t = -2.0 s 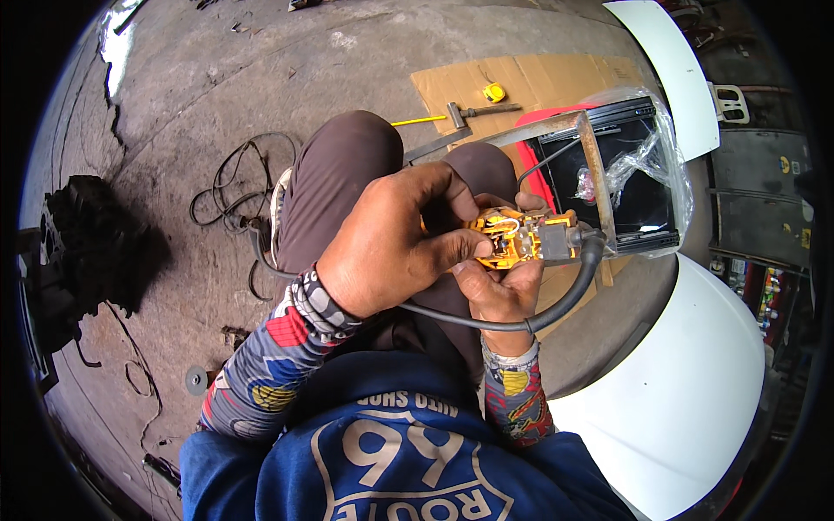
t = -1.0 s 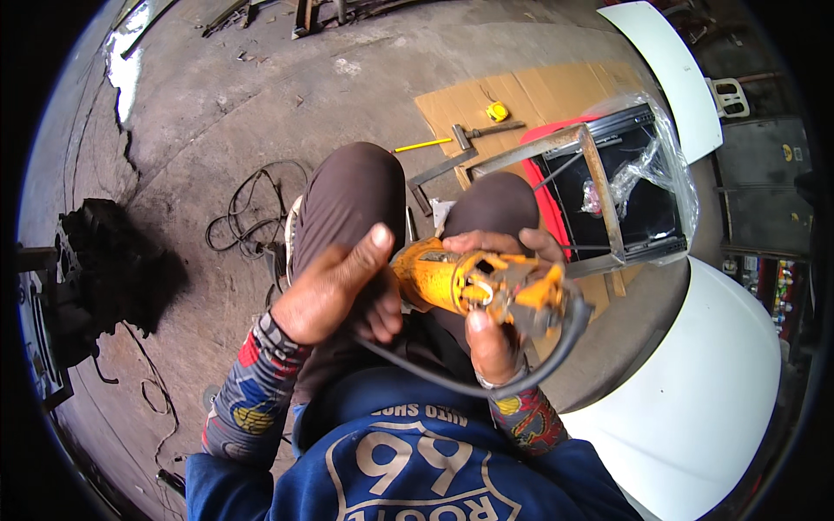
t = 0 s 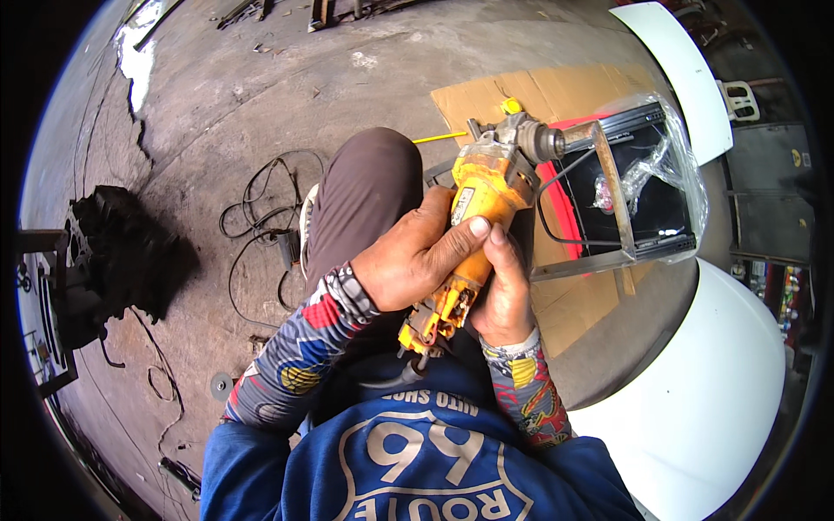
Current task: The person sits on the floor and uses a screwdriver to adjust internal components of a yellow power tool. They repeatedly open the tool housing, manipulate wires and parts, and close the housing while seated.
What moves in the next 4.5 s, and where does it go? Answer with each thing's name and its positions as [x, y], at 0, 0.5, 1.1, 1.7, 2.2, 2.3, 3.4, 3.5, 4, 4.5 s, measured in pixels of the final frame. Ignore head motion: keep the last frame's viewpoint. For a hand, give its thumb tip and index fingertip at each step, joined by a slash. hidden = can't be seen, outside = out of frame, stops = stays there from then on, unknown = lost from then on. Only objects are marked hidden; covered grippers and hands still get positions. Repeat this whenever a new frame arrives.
yellow angle grinder: [480, 215] [451, 229] [434, 233] [445, 235] stops
left hand: [485, 226]/[464, 222] [427, 289]/[429, 233] [411, 308]/[413, 238] [429, 306]/[422, 240] [439, 300]/[427, 243] [440, 301]/[429, 248] [444, 300]/[422, 256] [442, 302]/[423, 255] [428, 304]/[425, 252] [431, 308]/[426, 257]
right hand: [501, 227]/[466, 202] [442, 228]/[455, 201] [433, 252]/[447, 206] [441, 309]/[443, 255] [446, 301]/[444, 255] [445, 302]/[445, 255] [450, 306]/[446, 256] [448, 304]/[446, 254] [444, 293]/[444, 253] [444, 290]/[445, 251]

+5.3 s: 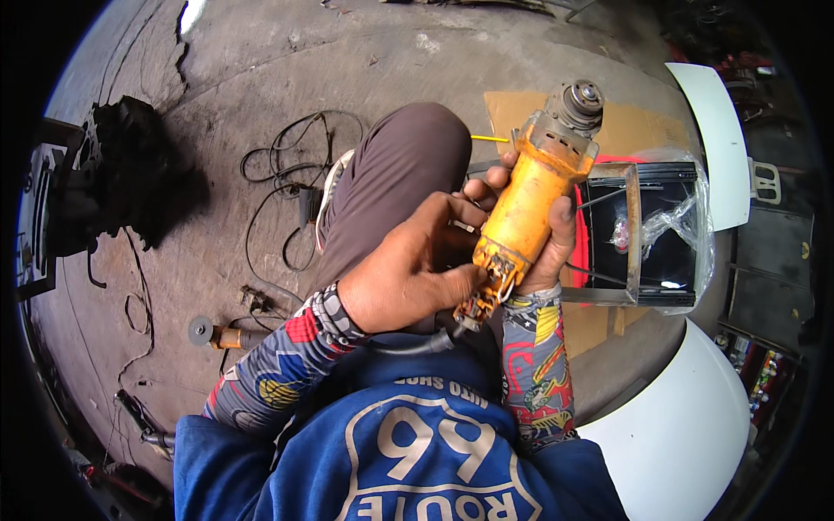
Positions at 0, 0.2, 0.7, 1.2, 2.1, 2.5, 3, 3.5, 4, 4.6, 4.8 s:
yellow angle grinder: [530, 202] [547, 192] [570, 182] [515, 181] [491, 168] [480, 177] [477, 181] [468, 209] [489, 223] [452, 202] [448, 201]
round metal flange nut: [586, 94] [586, 94] [586, 94] [497, 104] [446, 94] [441, 103] [449, 97] hidden hidden hidden hidden
left hand: [483, 276]/[485, 228] [452, 267]/[445, 251] [450, 285]/[437, 242] [548, 106]/[548, 80] [511, 102]/[507, 68] [488, 79]/[459, 79] [469, 106]/[479, 65] [515, 96]/[472, 103] [495, 110]/[475, 95] [454, 112]/[437, 109] [453, 96]/[425, 103]
right hand: [575, 201]/[513, 156] [590, 187]/[544, 143] [588, 182]/[553, 148] [544, 176]/[495, 153] [517, 158]/[467, 140] [502, 165]/[457, 150] [503, 158]/[464, 149] [502, 178]/[458, 172] [525, 159]/[491, 149] [478, 178]/[434, 172] [471, 178]/[428, 170]

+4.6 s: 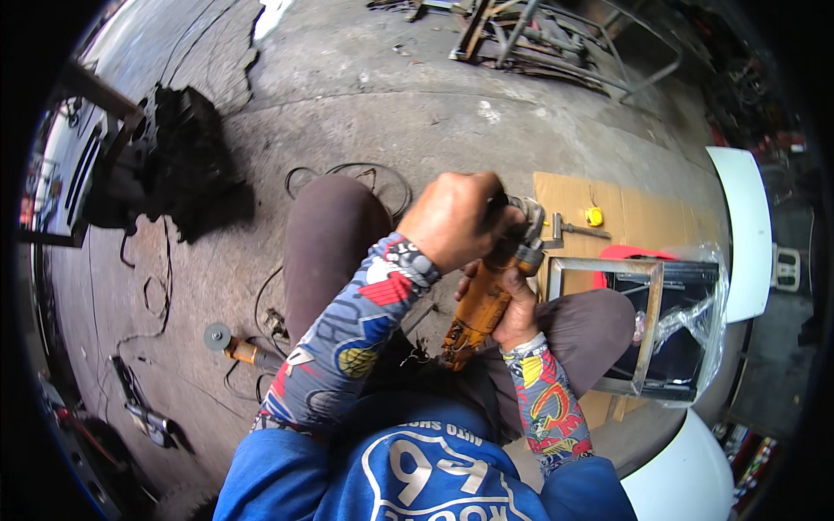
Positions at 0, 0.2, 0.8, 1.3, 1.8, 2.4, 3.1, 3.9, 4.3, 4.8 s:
yellow angle grinder: [489, 289] [486, 289] [489, 295] [487, 295] [485, 294] [507, 292] [649, 266] [681, 268] [662, 248] [638, 232]
black power plug with cord: hidden hidden hidden hidden hidden hidden [329, 228] [329, 228] [322, 234] [272, 194]
round metal flange nut: hidden hidden hidden hidden hidden [372, 121] [413, 190] [426, 213] stops
round metal flange nut: hidden hidden [513, 216] [497, 216] [492, 212] [349, 152] [401, 184] [418, 196] stops
left hand: [509, 212]/[494, 203] [512, 200]/[484, 197] [486, 188]/[482, 176] [490, 233]/[484, 200] [493, 231]/[476, 212] [333, 120]/[382, 114] [420, 215]/[419, 209] [312, 267]/[309, 271] [316, 234]/[320, 224] [275, 200]/[277, 198]
right hand: [517, 273]/[478, 257] [511, 274]/[473, 254] [505, 279]/[481, 259] [497, 287]/[473, 255] [488, 288]/[474, 257] [538, 283]/[492, 257] [680, 241]/[653, 219] [699, 247]/[690, 230] [688, 238]/[665, 231] [674, 218]/[652, 211]

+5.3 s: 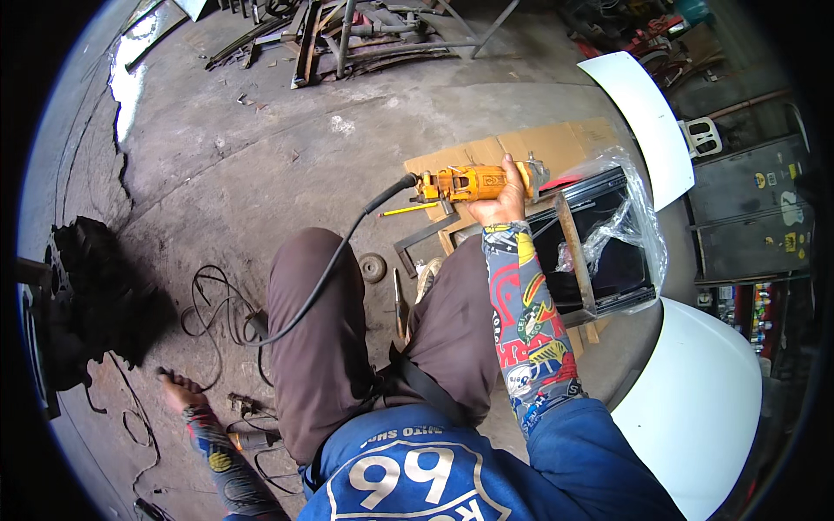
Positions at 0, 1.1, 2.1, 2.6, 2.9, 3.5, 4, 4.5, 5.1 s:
yellow angle grinder: [482, 182] [519, 154] [518, 175] [495, 177] [471, 182] [471, 182] [467, 185] [468, 184] [492, 163]
black power plug with cord: [165, 375] [247, 425] [242, 415] [245, 407] [235, 405] stops
left hand: [158, 372]/[168, 370] [248, 425]/[250, 433] [243, 411]/[242, 425] [241, 412]/[240, 418] [210, 371]/[201, 380] [391, 226]/[382, 205] [391, 209]/[380, 210] [386, 208]/[378, 209] [408, 210]/[406, 207]
right hand: [509, 152]/[493, 157] [537, 134]/[524, 133] [537, 147]/[523, 149] [513, 146]/[505, 150] [491, 149]/[484, 154] [504, 160]/[487, 160] [503, 162]/[494, 164] [499, 162]/[491, 164] [526, 149]/[502, 137]

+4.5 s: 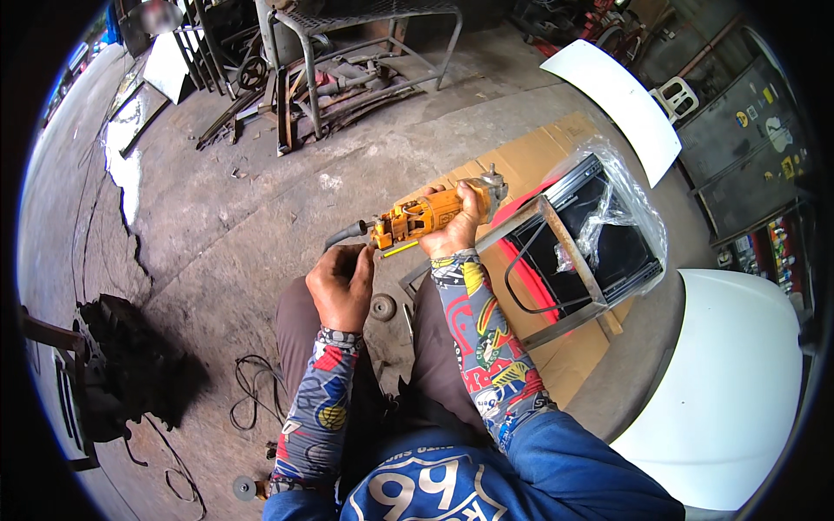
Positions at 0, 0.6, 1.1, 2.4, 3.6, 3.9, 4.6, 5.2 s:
yellow angle grinder: [440, 211] [464, 186] [491, 171] [493, 184] [462, 202] [453, 206] [470, 208] [484, 205]
black power plug with cord: [274, 452] [274, 452] [274, 452] [274, 452] [282, 459] [268, 448] [186, 362] [251, 322]
left hand: [367, 248]/[361, 250] [388, 245]/[386, 243] [406, 244]/[396, 237] [250, 438]/[256, 450] [277, 456]/[281, 476] [240, 440]/[252, 451] [195, 366]/[184, 344] [260, 346]/[258, 294]
right hand: [462, 184]/[458, 187] [490, 165]/[467, 160] [509, 153]/[491, 149] [501, 164]/[487, 160] [482, 166]/[460, 174] [475, 172]/[453, 177] [505, 183]/[477, 171] [518, 186]/[489, 168]

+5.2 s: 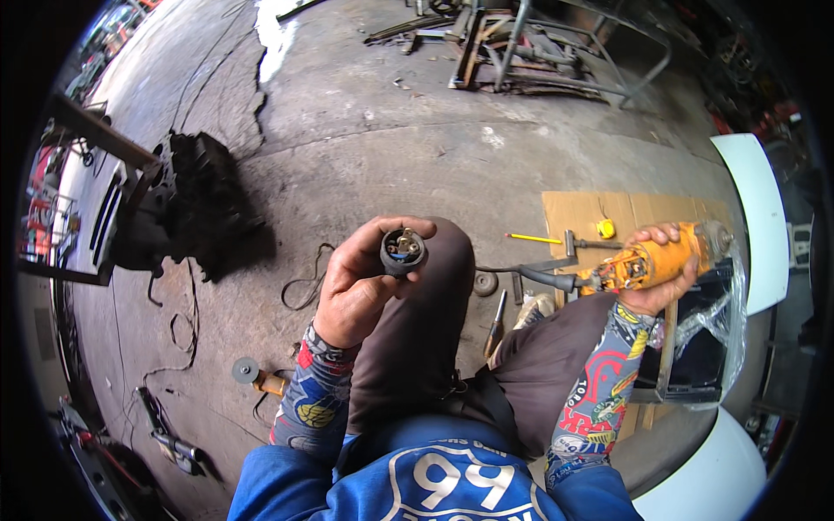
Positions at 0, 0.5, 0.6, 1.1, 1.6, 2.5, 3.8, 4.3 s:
yellow angle grinder: [658, 260] [657, 258] [657, 258] [661, 258] [661, 258] [675, 257] [681, 239] [676, 235]
black power plug with cord: [403, 250] [386, 263] [386, 264] [357, 275] [365, 285] [227, 307] [306, 374] [304, 373]
left hand: [402, 283]/[422, 222] [380, 296]/[403, 244] [382, 295]/[404, 247] [381, 294]/[386, 277] [378, 287]/[393, 280] [238, 306]/[240, 308] [302, 375]/[295, 381] [303, 375]/[303, 384]

